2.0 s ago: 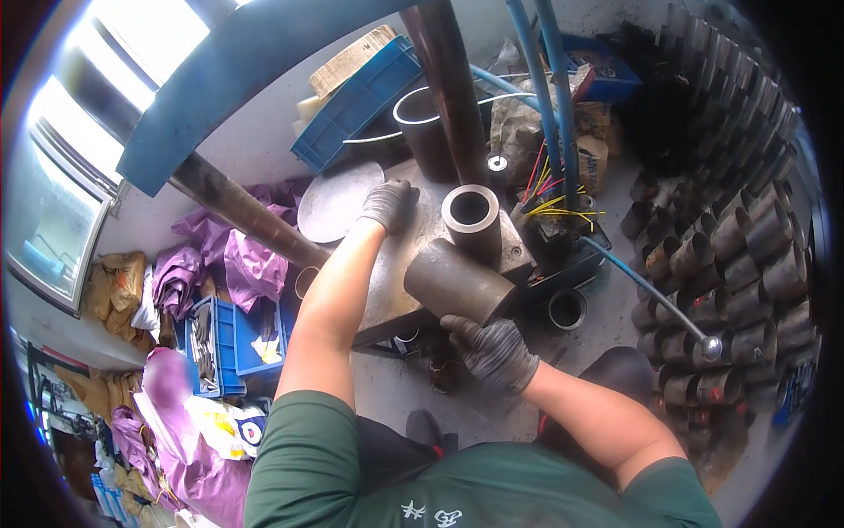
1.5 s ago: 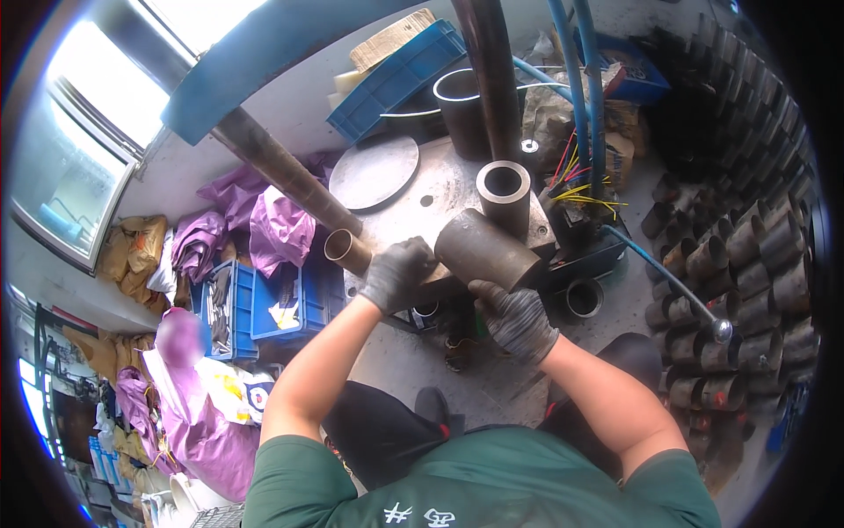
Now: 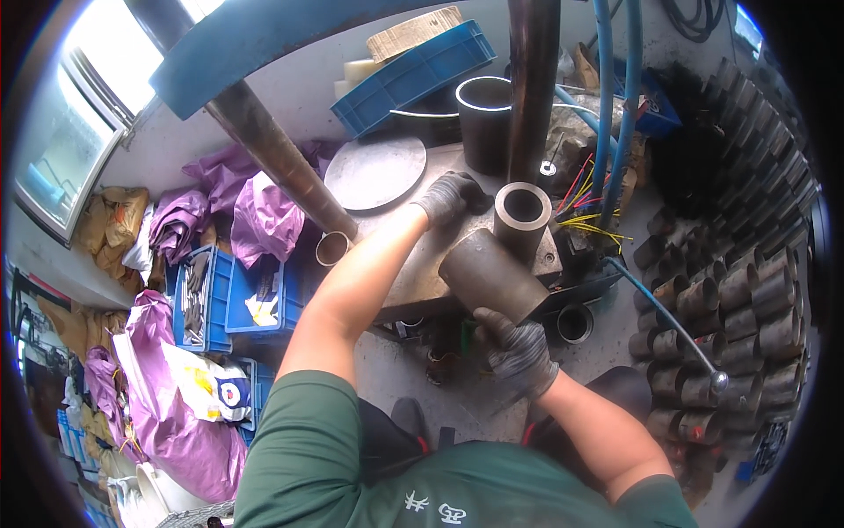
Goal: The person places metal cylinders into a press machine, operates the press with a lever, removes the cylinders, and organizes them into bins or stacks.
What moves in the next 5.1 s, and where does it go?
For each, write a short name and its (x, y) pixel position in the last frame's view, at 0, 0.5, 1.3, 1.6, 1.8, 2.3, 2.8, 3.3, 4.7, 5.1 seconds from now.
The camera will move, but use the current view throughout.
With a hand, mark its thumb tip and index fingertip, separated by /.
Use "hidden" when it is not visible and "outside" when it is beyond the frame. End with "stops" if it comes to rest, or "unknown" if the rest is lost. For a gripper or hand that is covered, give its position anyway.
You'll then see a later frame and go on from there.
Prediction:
wide dark steel sleeve: (492, 277) (491, 269) (495, 270) (489, 269) (486, 270) (493, 275) (492, 263) (495, 260) stops
small dark wiping scrap: (480, 202) (436, 280) (443, 243) (430, 296) (412, 278) (488, 219) (465, 224) (450, 241) (458, 237) (453, 255)
left hand: (475, 203)/(483, 202) (431, 282)/(430, 278) (439, 246)/(433, 239) (431, 301)/(428, 298) (418, 277)/(416, 283) (485, 211)/(486, 229) (461, 231)/(464, 226) (442, 253)/(445, 241) (469, 250)/(469, 243) (451, 269)/(456, 265)
right hand: (485, 329)/(477, 311) (482, 321)/(477, 304) (483, 321)/(479, 304) (482, 322)/(474, 307) (482, 327)/(468, 315) (485, 325)/(473, 314) (489, 312)/(485, 297) (493, 313)/(487, 299) (506, 309)/(506, 290) (508, 308)/(510, 288)

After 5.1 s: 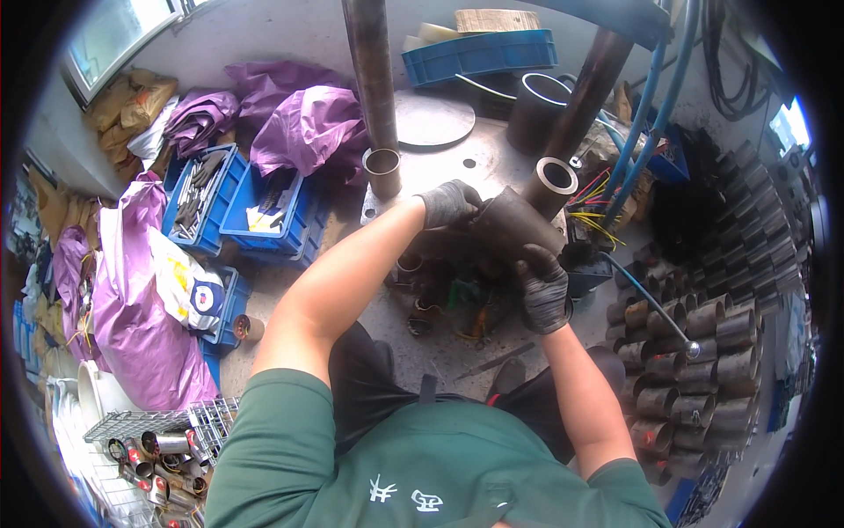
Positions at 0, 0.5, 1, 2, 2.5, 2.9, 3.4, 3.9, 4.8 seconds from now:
wide dark steel sleeve: (517, 228) (511, 235) (516, 236) (480, 160) (468, 147) (471, 141) stops
small dark wiping scrap: (481, 207) (466, 154) (469, 224) (445, 213) (431, 207) (433, 214) (425, 213) (411, 200) hidden
left hand: (478, 219)/(480, 218) (461, 160)/(468, 149) (458, 221)/(467, 219) (469, 296)/(474, 289) (421, 209)/(422, 206) (416, 221)/(414, 208) (412, 221)/(420, 220) (396, 209)/(410, 200) (461, 292)/(474, 286)
right hand: (518, 265)/(524, 249) (515, 265)/(522, 245) (526, 256)/(537, 238) (468, 174)/(470, 155) (451, 128)/(455, 123) (454, 154)/(446, 120) (526, 333)/(519, 317) (508, 333)/(513, 324) (526, 340)/(531, 335)

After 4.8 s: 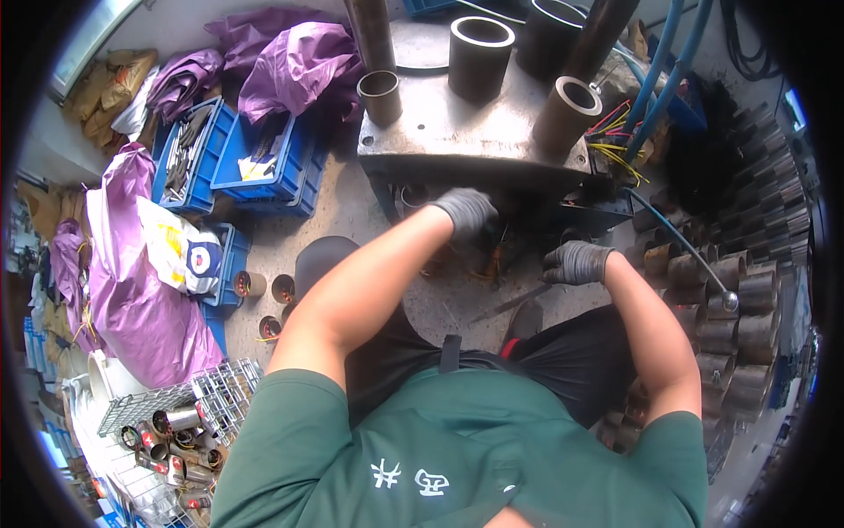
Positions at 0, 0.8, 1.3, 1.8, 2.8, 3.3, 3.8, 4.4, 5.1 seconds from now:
shiny motor casing with red label: hidden (312, 345) (312, 345) (319, 338) (313, 74) outside (469, 9) (480, 9) (506, 15)
left hand: (474, 226)/(488, 220) (262, 332)/(272, 334) (335, 374)/(321, 368) (341, 340)/(331, 345) (258, 89)/(284, 69) outside outside outside (504, 25)/outside
right hand: (547, 279)/(551, 274) (543, 241)/(539, 233) (550, 227)/(540, 222) (577, 244)/(570, 240) (522, 229)/(515, 213) (517, 224)/(510, 210) (512, 224)/(505, 210) (519, 216)/(511, 201) (535, 213)/(526, 197)

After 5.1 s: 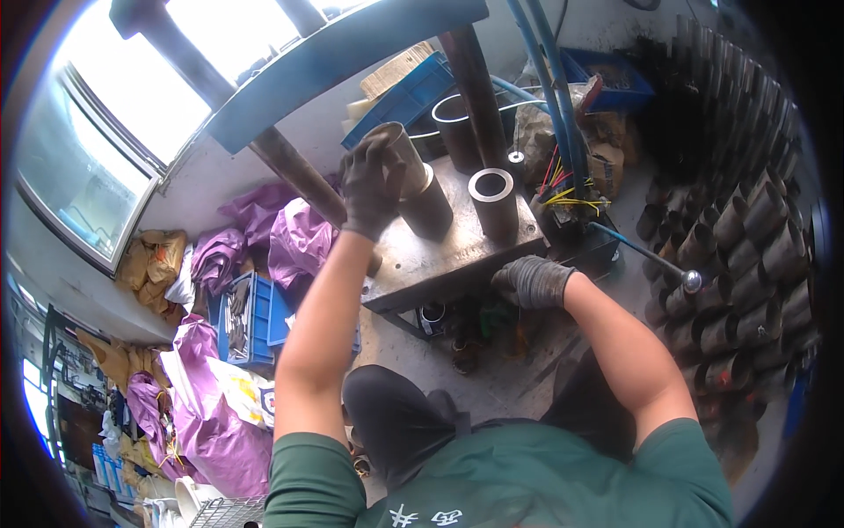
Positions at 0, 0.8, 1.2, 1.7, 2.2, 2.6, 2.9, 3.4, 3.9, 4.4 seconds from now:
thick-walled steel cylinder: (494, 202) (494, 202) (494, 202) (494, 202) (494, 202) (494, 202) (494, 202) (508, 196) (463, 197) (381, 104)
small thin-walled steel tube: (373, 263) (362, 250) (364, 251) (350, 255) (414, 251) (326, 281) (369, 268) (331, 278) (401, 254) (395, 251)
blue press lever with ball knob: (641, 247) (624, 223) (625, 173) (637, 181) (643, 229) (643, 245) stops
left hand: (403, 167)/(395, 143) (372, 252)/(344, 245) (377, 253)/(351, 245) (361, 248)/(337, 249) (414, 253)/(390, 240) (337, 278)/(315, 274) (382, 273)/(354, 254) (353, 272)/(326, 266) (412, 258)/(385, 243) (401, 262)/(381, 246)
right hand: (506, 296)/(497, 285) (647, 192)/(650, 174) (619, 81)/(623, 73) (638, 99)/(649, 87) (674, 195)/(674, 158) (571, 237)/(565, 200) (540, 203)/(560, 168) (511, 209)/(530, 171) (474, 200)/(504, 158) (379, 106)/(395, 76)

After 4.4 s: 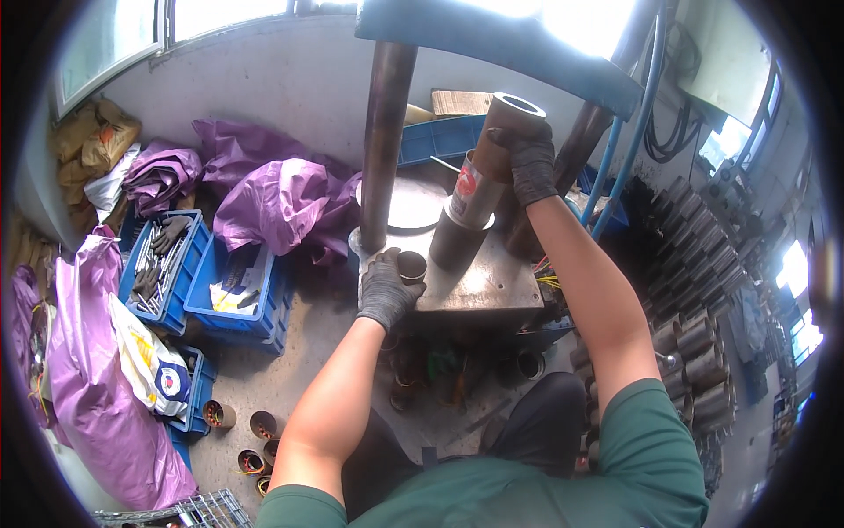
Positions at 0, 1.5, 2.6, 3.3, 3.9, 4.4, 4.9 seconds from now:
thick-walled steel cylinder: (508, 137) (494, 149) stops
small thin-walled steel tube: (410, 268) (421, 262) (479, 73) (476, 83) (473, 100) (470, 102) (472, 110)
blue press lever with ball knob: (658, 356) (631, 335) (641, 322) (615, 355) stops
left hand: (418, 282)/(400, 257) (446, 274)/(421, 241) (504, 96)/(469, 80) (499, 104)/(454, 86) (491, 124)/(455, 107) (488, 122)/(453, 106) (491, 128)/(459, 113)
right hand: (488, 133)/(511, 118) (637, 358)/(637, 348) (638, 329)/(636, 317) (604, 407)/(612, 408) stops

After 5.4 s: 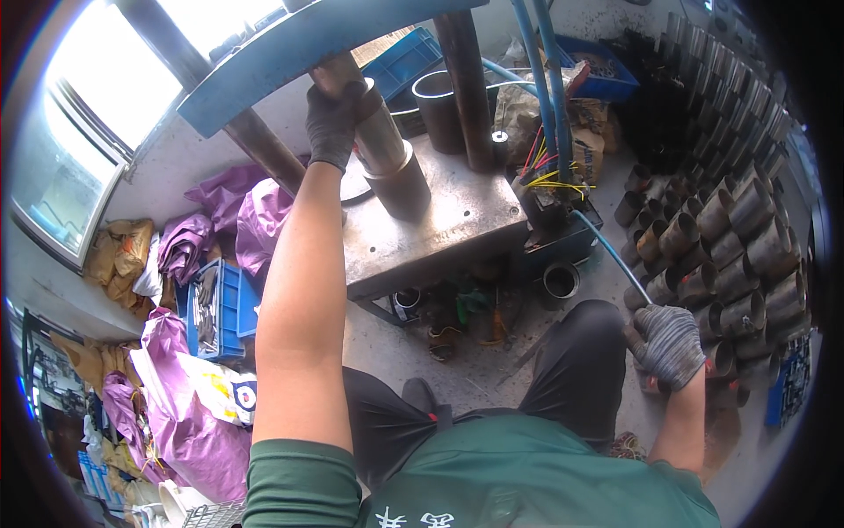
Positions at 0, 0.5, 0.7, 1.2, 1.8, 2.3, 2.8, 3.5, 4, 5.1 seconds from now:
small thin-walled steel tube: (338, 78) (338, 87) (346, 90) (348, 98) (354, 100) (345, 103) (349, 105) stops
blue press lever with ball knob: (618, 261) (617, 261) (620, 261) (621, 260) (621, 210) (617, 243) (622, 253) (623, 248) stops
left hand: (360, 82)/(335, 84) (365, 90)/(338, 88) (369, 94)/(340, 92) (372, 100)/(347, 98) (377, 100)/(348, 97) (367, 100)/(346, 91) (378, 105)/(339, 91) (380, 101)/(346, 93) (385, 101)/(364, 93) (380, 101)/(363, 93)
right hand: (628, 330)/(646, 335) (627, 330)/(645, 334) (627, 331)/(646, 335) (627, 332)/(646, 333) (647, 198)/(642, 170) (638, 307)/(638, 288) (642, 326)/(645, 311) (642, 317)/(645, 309) (644, 324)/(646, 312) (643, 306)/(643, 294)

